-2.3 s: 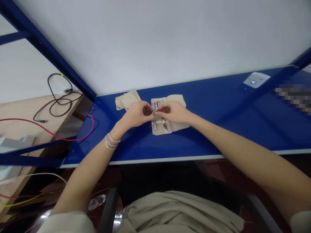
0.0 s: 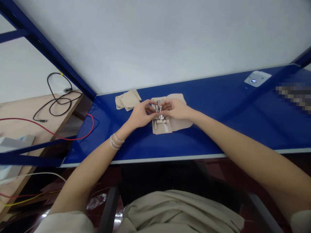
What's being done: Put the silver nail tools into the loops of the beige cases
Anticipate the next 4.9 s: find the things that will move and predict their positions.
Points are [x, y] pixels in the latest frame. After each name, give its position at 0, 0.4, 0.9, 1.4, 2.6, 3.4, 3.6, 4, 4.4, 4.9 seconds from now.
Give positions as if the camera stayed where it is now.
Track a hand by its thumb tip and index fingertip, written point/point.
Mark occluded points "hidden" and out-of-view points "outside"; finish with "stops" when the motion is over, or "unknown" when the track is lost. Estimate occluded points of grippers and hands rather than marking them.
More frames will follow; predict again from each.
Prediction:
silver nail clipper: [158, 109] [158, 109] [160, 113] [160, 115] stops
left hand: [160, 115]/[157, 106] [160, 116]/[156, 106] [160, 116]/[157, 111] [159, 116]/[159, 112] [163, 126]/[158, 119] [163, 125]/[158, 120] stops
right hand: [158, 115]/[158, 109] [159, 115]/[159, 109] [159, 115]/[159, 109] [161, 116]/[159, 114] [164, 117]/[158, 115] [165, 116]/[160, 117] stops

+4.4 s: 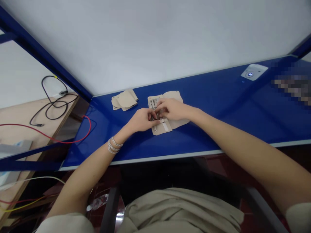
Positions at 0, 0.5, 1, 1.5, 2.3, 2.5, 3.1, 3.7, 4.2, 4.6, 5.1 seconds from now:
left hand: [160, 122]/[155, 121] [159, 122]/[156, 121] [159, 122]/[156, 121] [158, 121]/[157, 121] [159, 121]/[156, 120] [159, 121]/[156, 120] [158, 121]/[157, 120] [156, 119]/[156, 119] [155, 119]/[156, 120] [159, 123]/[156, 121] [152, 114]/[150, 110]
right hand: [161, 114]/[155, 116] [161, 114]/[156, 117] [161, 117]/[154, 116] [161, 117]/[155, 111] [160, 119]/[156, 116] [160, 119]/[156, 117] [161, 121]/[153, 114] [160, 123]/[153, 116] [160, 123]/[152, 117] [161, 123]/[153, 117] [162, 119]/[155, 111]

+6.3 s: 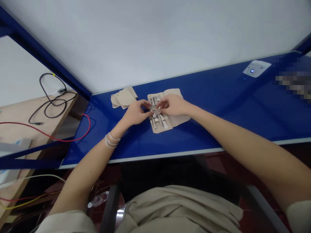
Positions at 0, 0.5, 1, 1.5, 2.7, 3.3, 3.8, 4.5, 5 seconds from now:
silver nail clipper: [154, 109] [154, 110] [151, 107] [152, 108] [151, 102] [150, 102] [150, 103] [151, 104] [154, 113]
left hand: [153, 113]/[151, 107] [149, 112]/[152, 111] [149, 108]/[148, 107] [152, 110]/[150, 109] [152, 105]/[152, 107] [153, 105]/[150, 108] [151, 106]/[150, 108] [153, 107]/[152, 110] [155, 113]/[154, 116]
right hand: [161, 113]/[157, 110] [160, 113]/[157, 110] [152, 109]/[154, 106] [156, 109]/[154, 110] [155, 106]/[158, 110] [153, 108]/[155, 109] [152, 104]/[159, 109] [154, 109]/[154, 102] [158, 116]/[154, 114]

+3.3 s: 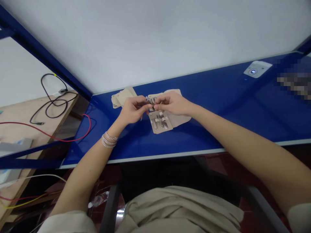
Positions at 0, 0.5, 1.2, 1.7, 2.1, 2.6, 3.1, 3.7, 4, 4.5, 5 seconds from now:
silver nail clipper: [150, 102] [150, 104] [151, 104] [154, 113] [155, 116] [154, 117] [155, 122] [155, 121] [157, 122] [157, 121] [155, 128]
left hand: [153, 106]/[151, 108] [151, 107]/[150, 108] [154, 107]/[152, 110] [156, 113]/[154, 116] [155, 115]/[154, 118] [156, 117]/[153, 110] [157, 130]/[156, 109] [158, 127]/[157, 110] [159, 126]/[157, 111] [159, 126]/[157, 111] [156, 126]/[156, 110]
right hand: [154, 108]/[155, 110] [153, 105]/[160, 109] [154, 109]/[154, 102] [158, 117]/[155, 114] [158, 119]/[155, 117] [157, 118]/[154, 118] [158, 123]/[156, 123] [158, 118]/[157, 118] [159, 117]/[157, 114] [159, 118]/[157, 114] [164, 121]/[159, 115]

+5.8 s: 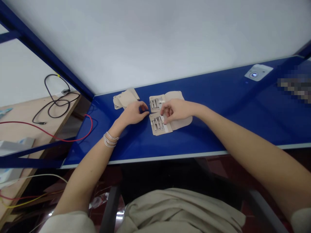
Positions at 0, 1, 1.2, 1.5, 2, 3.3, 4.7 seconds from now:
silver nail clipper: [157, 123] [157, 123] [157, 123] [157, 123] [157, 123] [150, 115] [153, 124]
open beige manicure case: [171, 122] [170, 126] [171, 127] [172, 128] [172, 128] [163, 112] [170, 121]
open beige manicure case: [166, 100] [166, 101] [166, 101] [174, 96] [170, 97] [163, 96] [163, 96]
left hand: [148, 112]/[147, 110] [154, 123]/[152, 119] [152, 121]/[151, 118] [132, 108]/[132, 103] [130, 106]/[127, 95] [154, 121]/[149, 107] [148, 113]/[143, 114]
right hand: [165, 126]/[163, 117] [174, 101]/[180, 90] [175, 100]/[176, 96] [183, 92]/[184, 89] [181, 94]/[181, 88] [166, 98]/[167, 99] [177, 115]/[175, 111]

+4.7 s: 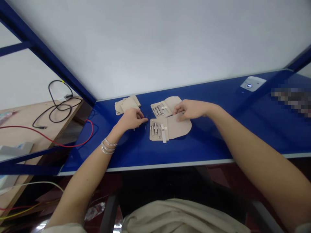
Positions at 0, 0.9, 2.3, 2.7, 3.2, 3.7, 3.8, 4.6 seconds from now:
thin silver nail pick: [146, 122] [146, 114] [160, 113] [161, 115] [162, 116] [161, 117] [161, 118] [160, 123]
left hand: [149, 120]/[144, 120] [142, 113]/[144, 114] [162, 123]/[159, 117] [164, 137]/[164, 117] [164, 137]/[164, 121] [163, 136]/[164, 121] [163, 136]/[163, 122] [164, 137]/[162, 123]
right hand: [178, 122]/[176, 118] [159, 127]/[160, 123] [158, 115]/[162, 112] [161, 115]/[164, 113] [160, 117]/[164, 114] [162, 118]/[162, 117] [162, 119]/[163, 118] [162, 124]/[162, 123]

